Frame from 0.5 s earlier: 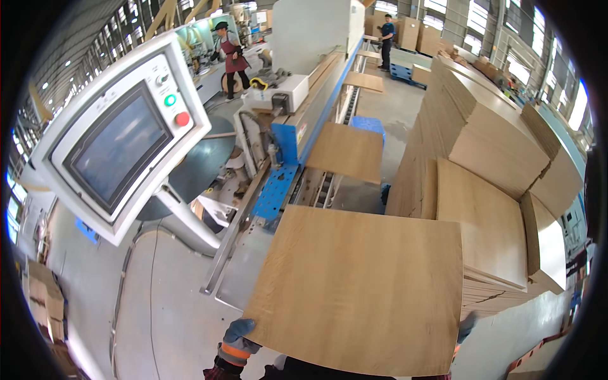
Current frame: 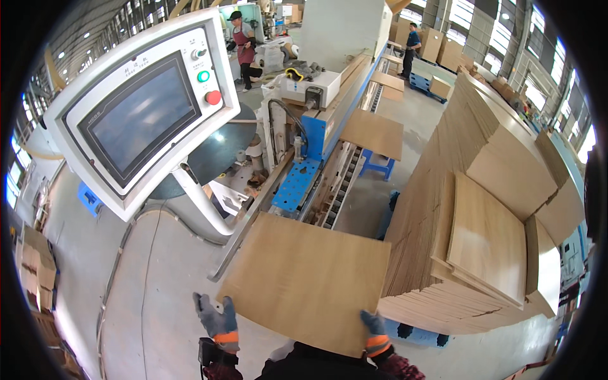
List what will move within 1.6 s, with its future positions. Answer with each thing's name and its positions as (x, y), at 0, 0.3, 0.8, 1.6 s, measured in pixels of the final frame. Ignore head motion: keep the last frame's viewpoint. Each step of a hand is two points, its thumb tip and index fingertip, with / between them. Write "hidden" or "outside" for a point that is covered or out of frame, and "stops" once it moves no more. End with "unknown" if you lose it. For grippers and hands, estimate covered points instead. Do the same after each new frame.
light brown wooden panel: (306, 283) (316, 241) (348, 214) (390, 172)
left hand: (230, 301)/(221, 302) (296, 300)/(286, 297) (400, 275)/(393, 262) (461, 260)/(446, 267)
right hand: (363, 311)/(361, 306) (363, 289)/(359, 285) (375, 263)/(371, 260) (395, 283)/(388, 277)

